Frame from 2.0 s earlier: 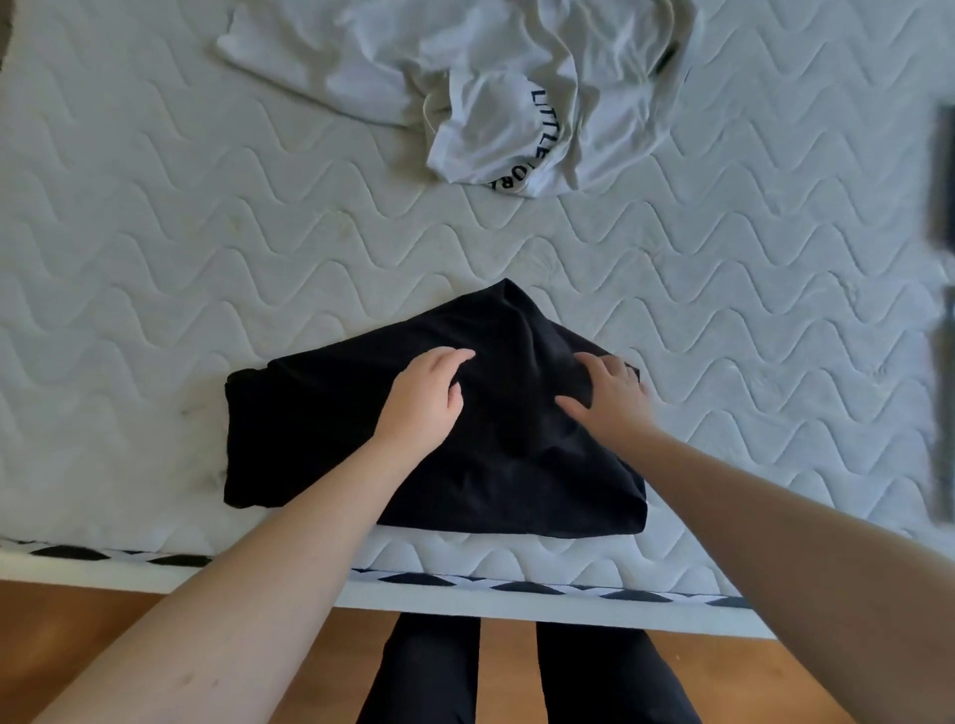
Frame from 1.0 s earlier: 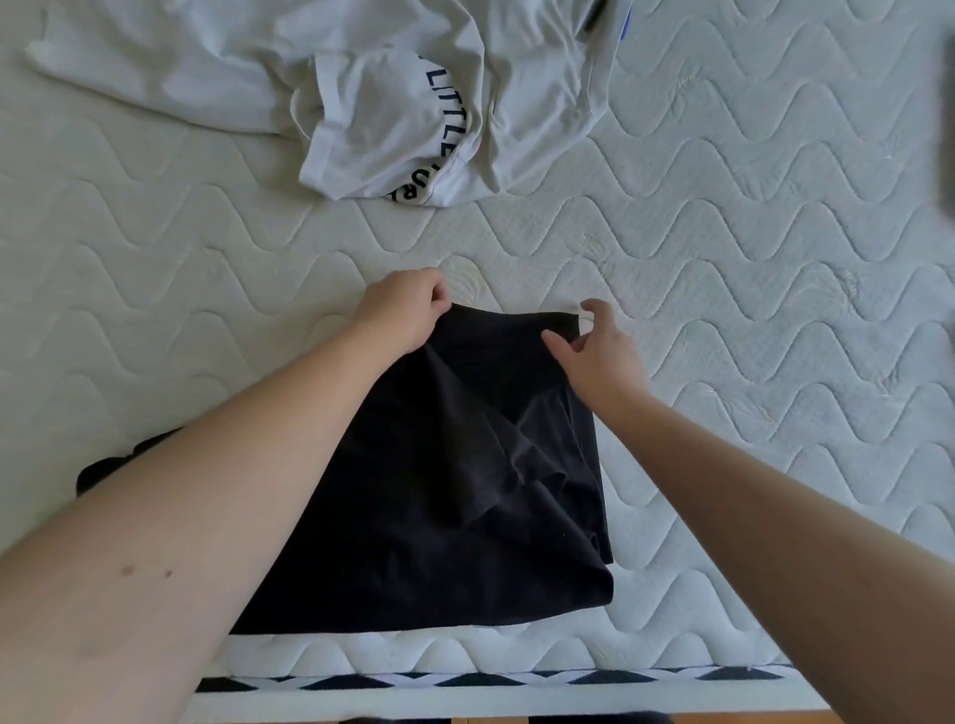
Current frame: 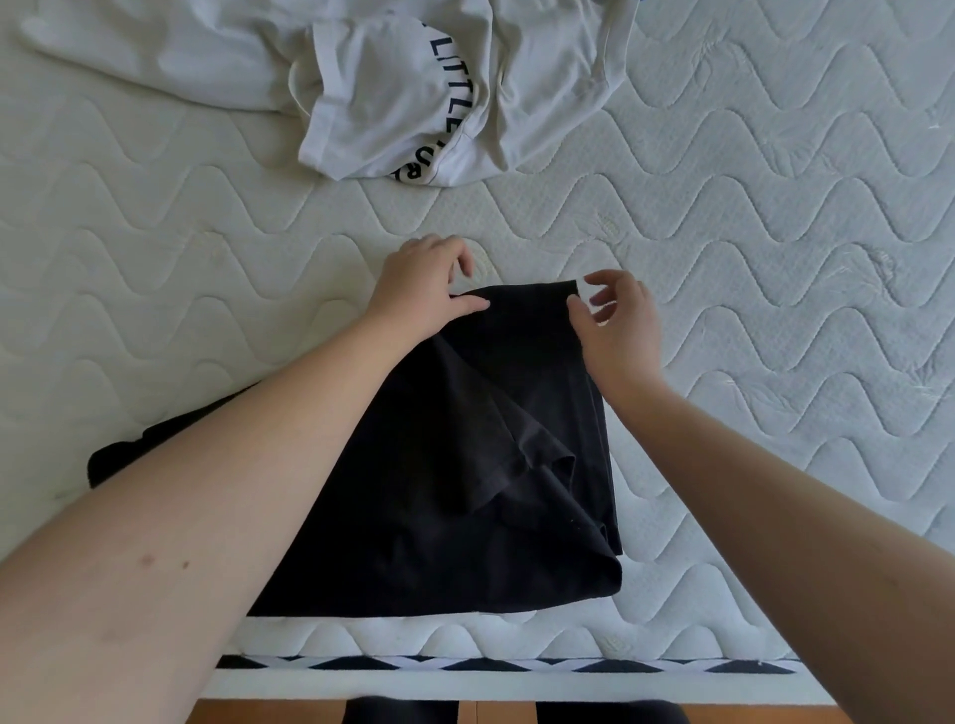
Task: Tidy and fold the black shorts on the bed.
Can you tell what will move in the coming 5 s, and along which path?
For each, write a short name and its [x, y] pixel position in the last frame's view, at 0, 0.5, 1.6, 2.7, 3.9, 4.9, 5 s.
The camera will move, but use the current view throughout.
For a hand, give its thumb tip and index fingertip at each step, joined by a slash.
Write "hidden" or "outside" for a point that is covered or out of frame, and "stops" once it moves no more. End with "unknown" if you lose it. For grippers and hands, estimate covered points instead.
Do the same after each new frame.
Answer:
black shorts: [410, 470] [402, 481] [399, 475] [397, 476] [393, 473] [392, 482] [392, 491]
left hand: [485, 295]/[463, 277] [429, 372]/[442, 338] [460, 315]/[441, 316] [430, 307]/[413, 292] [415, 298]/[416, 297] [425, 348]/[412, 314] [414, 355]/[415, 342]
right hand: [574, 297]/[583, 279] [490, 403]/[499, 407] [503, 393]/[510, 384] [595, 352]/[591, 341] [596, 309]/[599, 323] [549, 355]/[547, 330] [569, 350]/[548, 339]

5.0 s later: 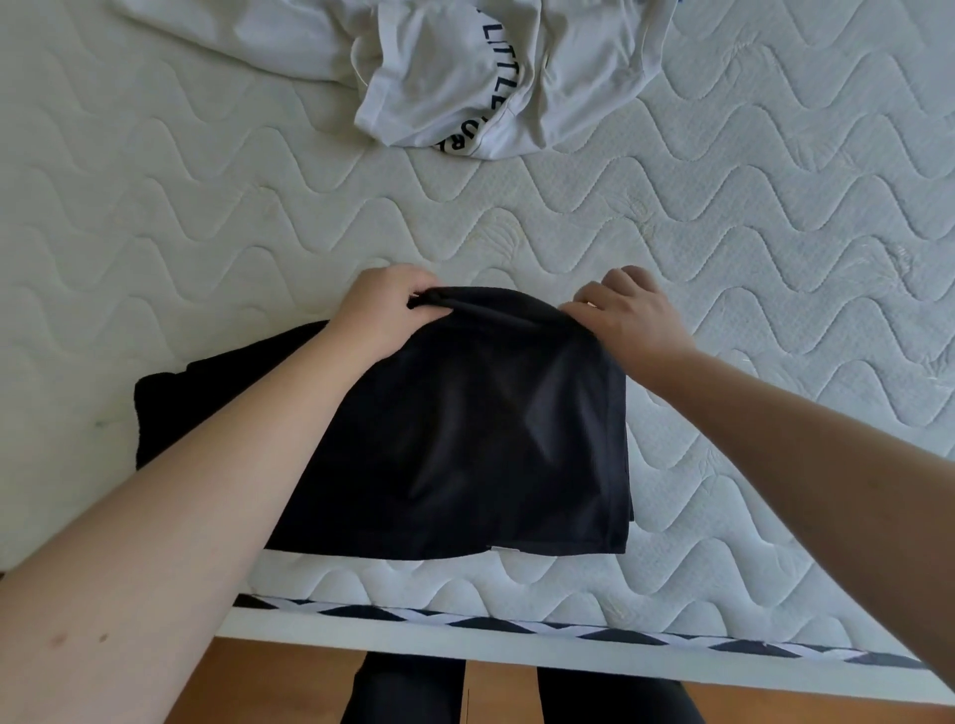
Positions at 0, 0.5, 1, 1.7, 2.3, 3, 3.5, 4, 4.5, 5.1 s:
black shorts: [418, 433] [379, 457] [380, 460] [377, 457] [385, 460] [543, 454] [556, 459] [503, 470] [450, 475] [424, 439]
left hand: [447, 308]/[448, 298] [435, 459]/[457, 429] [440, 456]/[448, 448] [473, 410]/[464, 360] [542, 492]/[530, 433] [667, 481]/[672, 422] [648, 456]/[653, 401] [467, 448]/[464, 393] [447, 432]/[465, 395] [273, 384]/[329, 387]
right hand: [593, 317]/[574, 306] [626, 437]/[576, 406] [566, 458]/[560, 417] [554, 408]/[579, 358] [583, 410]/[609, 410] [759, 424]/[767, 413] [783, 447]/[774, 428] [645, 444]/[640, 390] [479, 434]/[476, 375] [334, 394]/[346, 365]

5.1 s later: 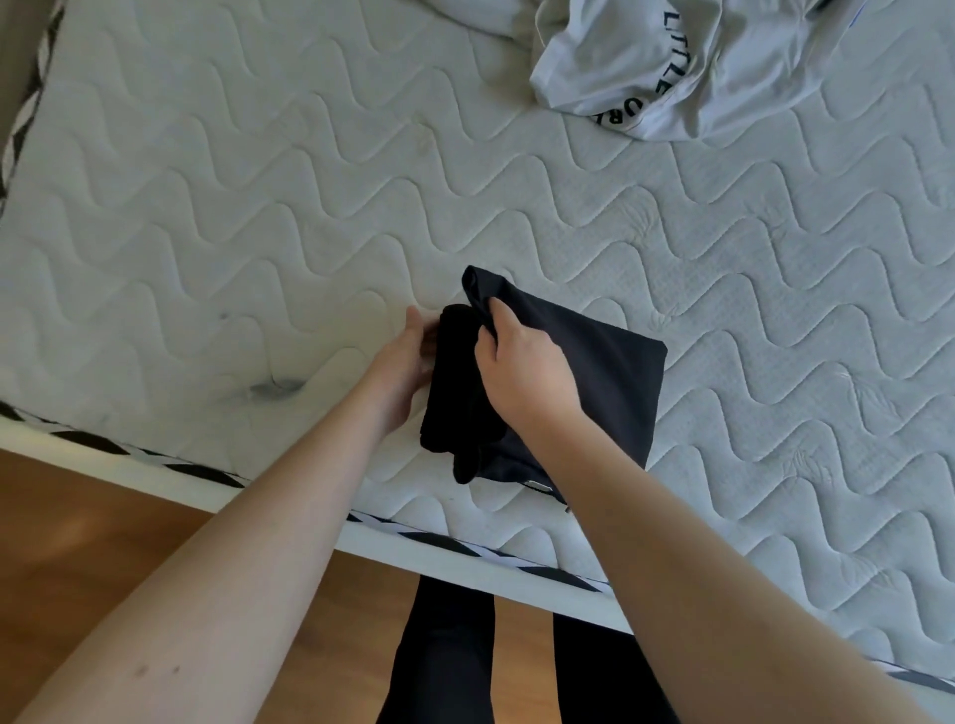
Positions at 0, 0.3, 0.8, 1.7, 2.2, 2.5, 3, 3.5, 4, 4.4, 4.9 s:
black shorts: [549, 385] [536, 394] [536, 409] [691, 264] [637, 358] [643, 362] [643, 360] [634, 356] [646, 347] [632, 351] [623, 351]
left hand: [413, 308]/[460, 322] [416, 273]/[475, 327] [486, 361]/[474, 339] [585, 278]/[626, 238] [521, 446]/[568, 416] [591, 342]/[568, 305] [583, 321]/[565, 291] [566, 321]/[524, 296] [655, 376]/[646, 326] [629, 378]/[641, 336] [594, 378]/[595, 331]
right hand: [485, 323]/[491, 302] [455, 365]/[463, 329] [618, 380]/[631, 343] [851, 346]/[862, 315] [742, 464]/[732, 453] [677, 421]/[660, 437] [653, 423]/[640, 416] [682, 401]/[654, 407] [709, 414]/[704, 447] [677, 329]/[677, 284] [674, 327]/[700, 280]

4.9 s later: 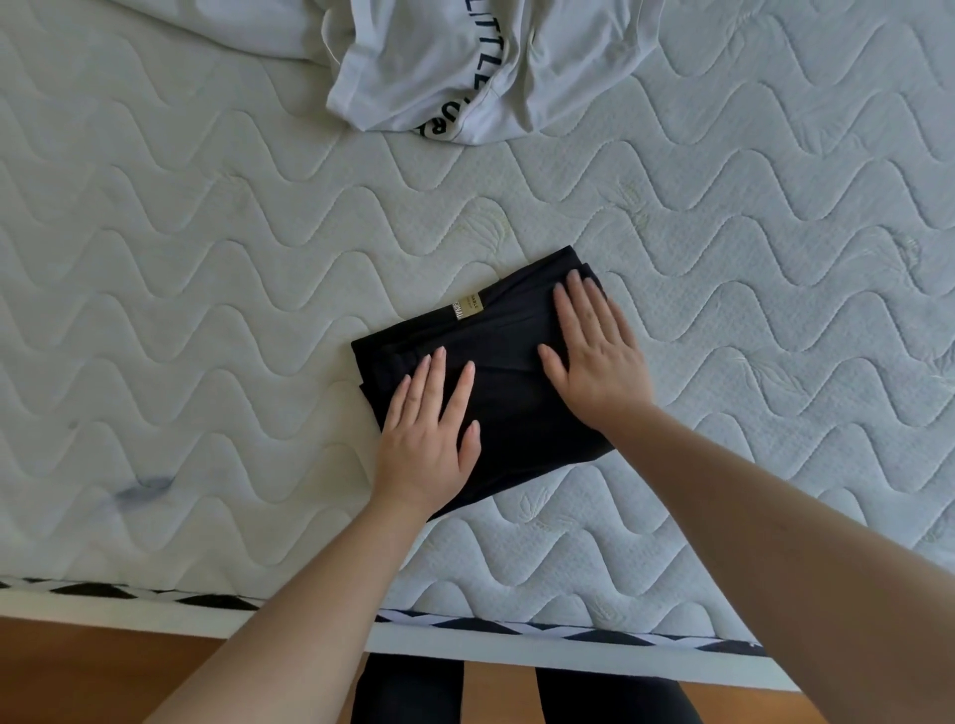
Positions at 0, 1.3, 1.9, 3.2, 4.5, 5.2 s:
left hand: [468, 416]/[461, 365] [421, 405]/[348, 393] [453, 428]/[398, 405] unknown
right hand: [546, 343]/[566, 287] [575, 350]/[606, 328] [574, 373]/[605, 324] unknown

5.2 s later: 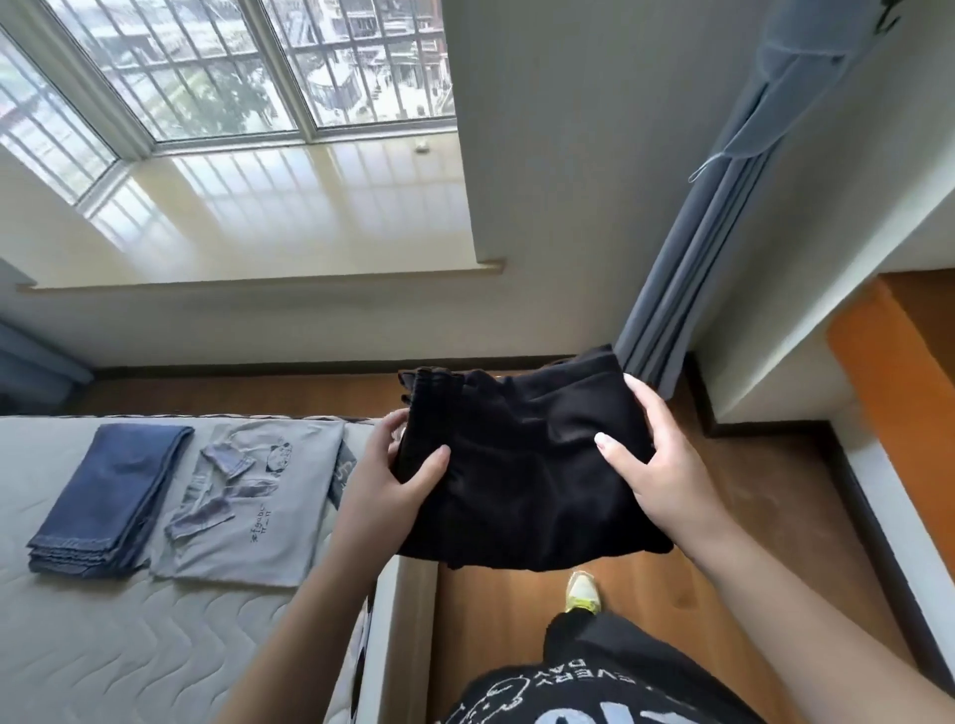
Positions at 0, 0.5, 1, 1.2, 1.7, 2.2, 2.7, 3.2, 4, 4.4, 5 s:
black shorts: [525, 466] [468, 326] [377, 267] [360, 250] [325, 213] [227, 235] [115, 271] [63, 306] [38, 432] [73, 464] [113, 479]
left hand: [450, 451]/[424, 411] [401, 327]/[374, 305] [318, 266]/[298, 268] [310, 253]/[289, 253] [286, 228]/[262, 232] [187, 262]/[161, 274] [71, 304]/[34, 314] [28, 340]/outside outside [24, 501]/[12, 523] [62, 520]/[62, 549]
right hand: [599, 435]/[620, 375] [519, 288]/[523, 240] [415, 226]/[414, 184] [392, 210]/[388, 172] [340, 177]/[327, 152] [233, 198]/[211, 179] [122, 238]/[97, 224] [61, 275]/[35, 273] [65, 382]/[65, 389] [101, 419]/[106, 422] [100, 446]/[119, 441]

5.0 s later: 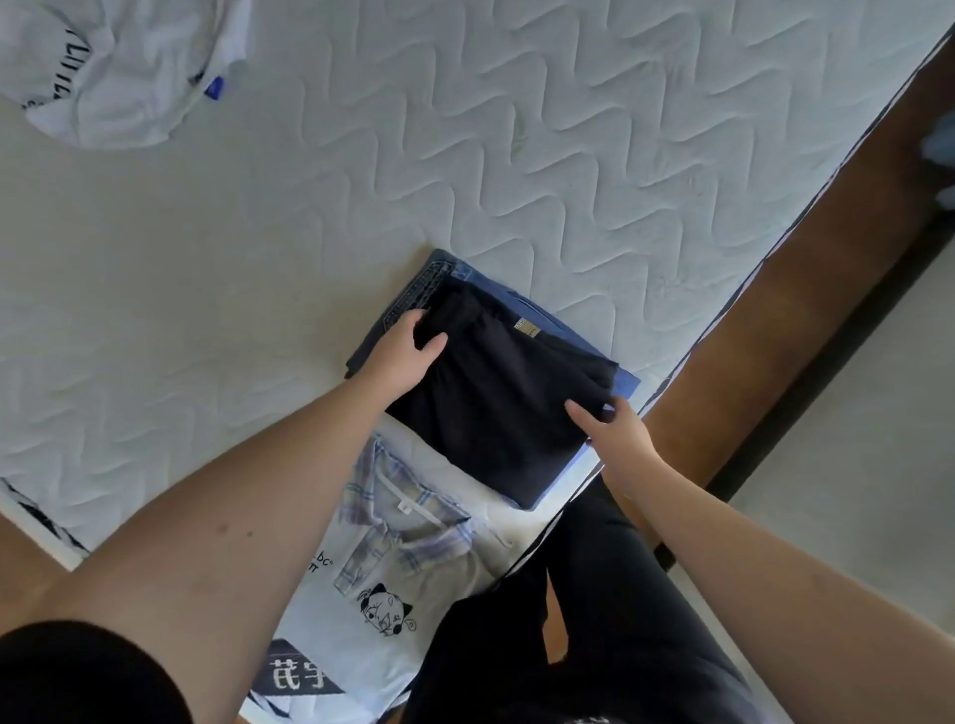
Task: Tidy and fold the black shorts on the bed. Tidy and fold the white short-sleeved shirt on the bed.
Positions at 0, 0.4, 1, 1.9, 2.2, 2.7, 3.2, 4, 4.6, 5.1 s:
left hand: [449, 336]/[426, 313] [462, 317]/[449, 295] [456, 324]/[442, 308] [481, 353]/[484, 310] [454, 391]/[457, 349] [449, 393]/[457, 363] [317, 639]/[329, 565] outside outside outside
right hand: [566, 401]/[592, 396] [581, 392]/[594, 394] [575, 394]/[592, 400] [510, 399]/[572, 351] [481, 441]/[521, 386] [522, 465]/[542, 418] [507, 609]/[519, 547] outside outside outside

